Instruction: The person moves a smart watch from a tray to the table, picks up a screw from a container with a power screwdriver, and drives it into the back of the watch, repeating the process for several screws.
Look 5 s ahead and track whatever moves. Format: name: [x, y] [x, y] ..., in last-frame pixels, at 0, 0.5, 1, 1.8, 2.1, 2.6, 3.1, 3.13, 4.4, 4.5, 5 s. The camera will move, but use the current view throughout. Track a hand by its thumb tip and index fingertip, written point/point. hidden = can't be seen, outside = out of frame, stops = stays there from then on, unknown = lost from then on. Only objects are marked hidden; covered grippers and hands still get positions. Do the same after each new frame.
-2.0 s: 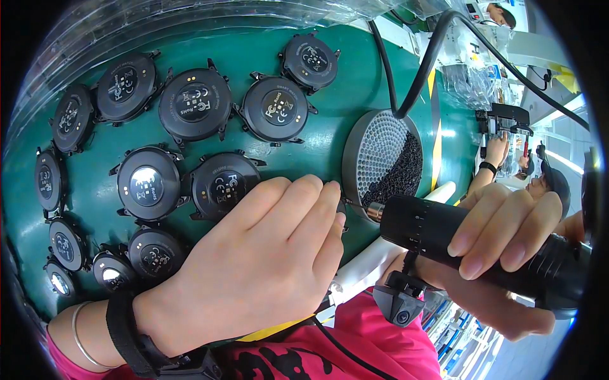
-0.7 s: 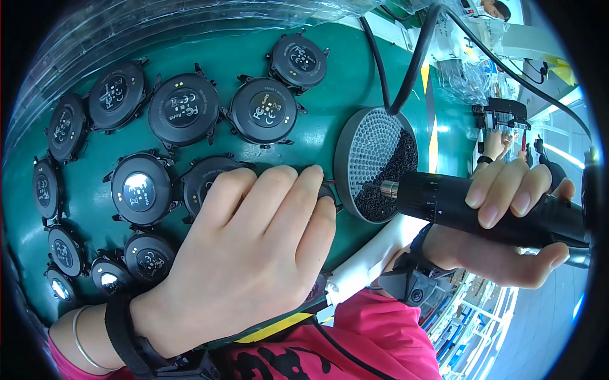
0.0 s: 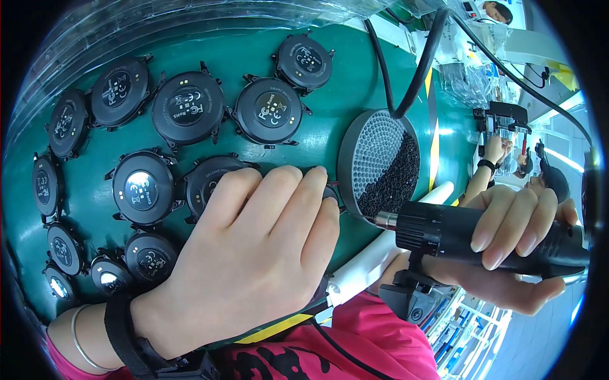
black power screwdriver: [485, 237] [472, 255] [474, 258] [481, 227] [479, 229] [481, 249] [475, 251] [475, 253] [475, 253] [473, 254] [470, 259]
round black smart watch body: [307, 198] [308, 198] [311, 196] [308, 169] stops
round black smart watch body: hidden hidden hidden [259, 230] [276, 228] [306, 223] [307, 224] [307, 225] hidden hidden [308, 224]
left hand: [283, 236]/[317, 206] [284, 239]/[316, 206] [291, 233]/[321, 199] [299, 280]/[311, 264] [302, 264]/[317, 243] [307, 266]/[327, 230] stops
right hand: [542, 315]/[569, 210] [517, 354]/[568, 237] [510, 363]/[567, 254] [538, 315]/[566, 212] [535, 318]/[565, 218] [533, 334]/[566, 234] [510, 363]/[566, 237] [509, 365]/[565, 238] [515, 359]/[561, 241] [514, 360]/[559, 242] [509, 368]/[566, 240]

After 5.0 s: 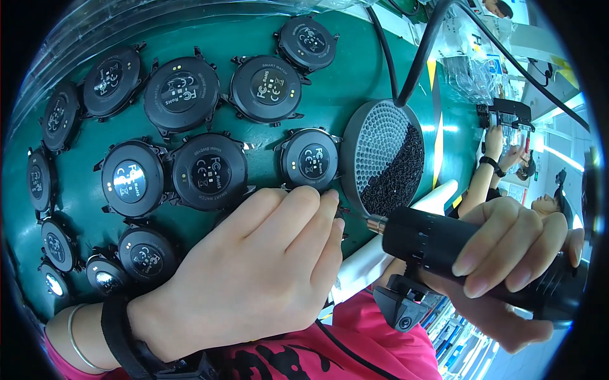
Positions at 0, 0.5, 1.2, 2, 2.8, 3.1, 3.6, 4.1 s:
black power screwdriver: [478, 256] [472, 263] [480, 253] [477, 264] [481, 253] [480, 252] [473, 280] [460, 283]
round black smart watch body: [308, 218] [307, 218] [295, 217] [282, 215] [299, 218] [297, 218] [309, 217] [304, 216]
left hand: [307, 261]/[328, 224] [307, 260]/[329, 224] [304, 272]/[333, 232] [310, 272]/[310, 257] [301, 266]/[310, 246] [300, 265]/[309, 245] [306, 266]/[314, 243] [302, 266]/[310, 239]
right hand: [514, 372]/[576, 238] [513, 359]/[572, 246] [543, 318]/[566, 201] [544, 326]/[568, 224] [516, 354]/[565, 240] [508, 365]/[560, 254] outside/[551, 299] outside/[513, 328]

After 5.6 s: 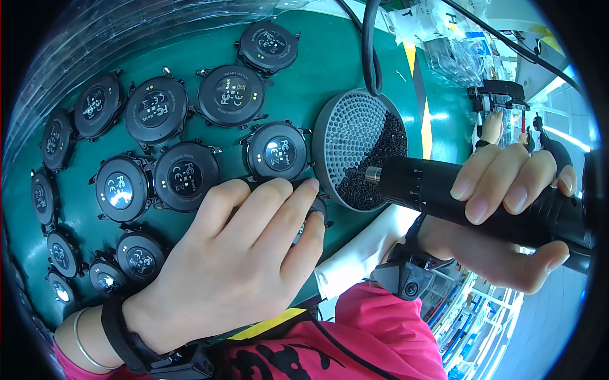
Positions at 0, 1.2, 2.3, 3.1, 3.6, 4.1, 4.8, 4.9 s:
black power screwdriver: [476, 198] [454, 243] [476, 229] [473, 229] [470, 231] [446, 277] [479, 200] [483, 204]
round black smart watch body: [295, 209] [293, 208] [267, 206] [266, 204] [270, 205] [274, 204] [282, 153] [278, 150]
left hand: [281, 244]/[304, 221] [285, 244]/[304, 218] [289, 254]/[292, 242] [286, 256]/[297, 221] [285, 252]/[296, 221] [282, 254]/[298, 216] [261, 212]/[304, 156] [254, 203]/[295, 144]
right hand: [539, 301]/[564, 188] outside/[547, 253] [560, 279]/[561, 185] [548, 301]/[561, 194] [533, 326]/[561, 202] outside/[549, 278] [549, 283]/[556, 172] [546, 293]/[560, 176]

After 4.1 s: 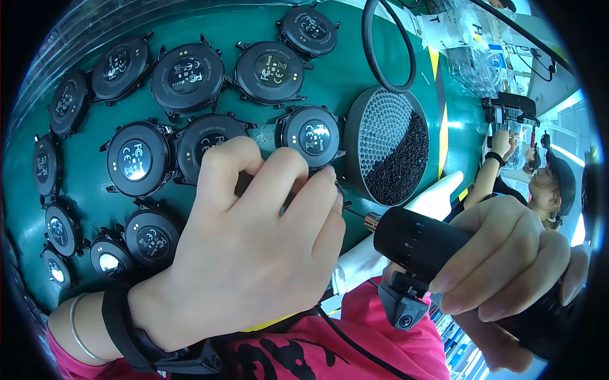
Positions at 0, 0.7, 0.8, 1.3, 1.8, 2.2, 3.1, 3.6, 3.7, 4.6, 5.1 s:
black power screwdriver: [466, 271] [495, 201] [500, 204] [510, 205] [490, 225] [493, 227] [487, 232] [491, 227] [488, 228] [483, 252] [502, 207]
round black smart watch body: [293, 192] [309, 139] [305, 136] [308, 132] stops
round black smart watch body: hidden hidden hidden [275, 242] [314, 204] stops
left hand: [298, 244]/[320, 205] [284, 196]/[338, 142] [278, 187]/[330, 129] [265, 270]/[287, 241] [315, 248]/[331, 222] [317, 247]/[324, 234] [327, 254]/[327, 238] [306, 236]/[316, 216] [306, 235]/[316, 217] [306, 245]/[333, 219] [296, 249]/[330, 208]
right hand: outside/[560, 271] [554, 284]/[565, 181] [552, 293]/[568, 184] [557, 287]/[569, 179] [570, 259]/[564, 180] [570, 261]/[562, 190] [566, 263]/[560, 189] [547, 310]/[566, 209] [551, 313]/[567, 204] outside/[572, 240] [549, 304]/[577, 196]

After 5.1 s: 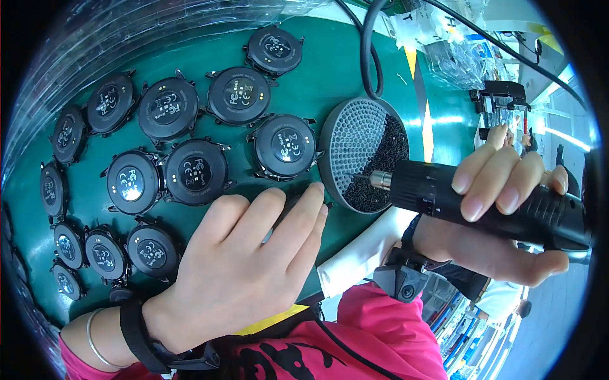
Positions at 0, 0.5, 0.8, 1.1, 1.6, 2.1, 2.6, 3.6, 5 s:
black power screwdriver: [483, 201] [469, 196] [466, 200] [484, 217] [464, 230] [451, 256] [477, 199] [469, 199] [461, 232]
right hand: [545, 297]/[566, 180] [538, 309]/[552, 167] [541, 311]/[555, 179] [548, 306]/[563, 196] [522, 341]/[555, 194] [512, 349]/[557, 211] [547, 286]/[554, 179] [544, 298]/[550, 170] [506, 351]/[554, 236]

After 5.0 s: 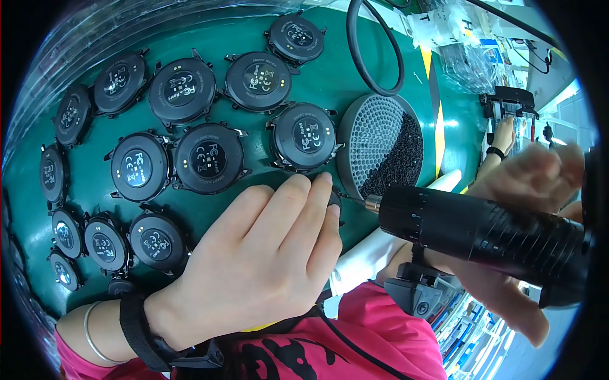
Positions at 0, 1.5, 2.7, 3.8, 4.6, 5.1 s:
black power screwdriver: [476, 233] [463, 245] [467, 234] [485, 204] [471, 237] [470, 234]
left hand: [302, 230]/[320, 208] [294, 230]/[313, 208] [292, 233]/[314, 210] [285, 244]/[315, 202] [286, 247]/[312, 204] [290, 243]/[315, 202]
right hand: [513, 353]/[564, 240] outside/[515, 279] [536, 308]/[553, 203] [534, 311]/[547, 205] [514, 351]/[538, 242] [503, 355]/[530, 245]

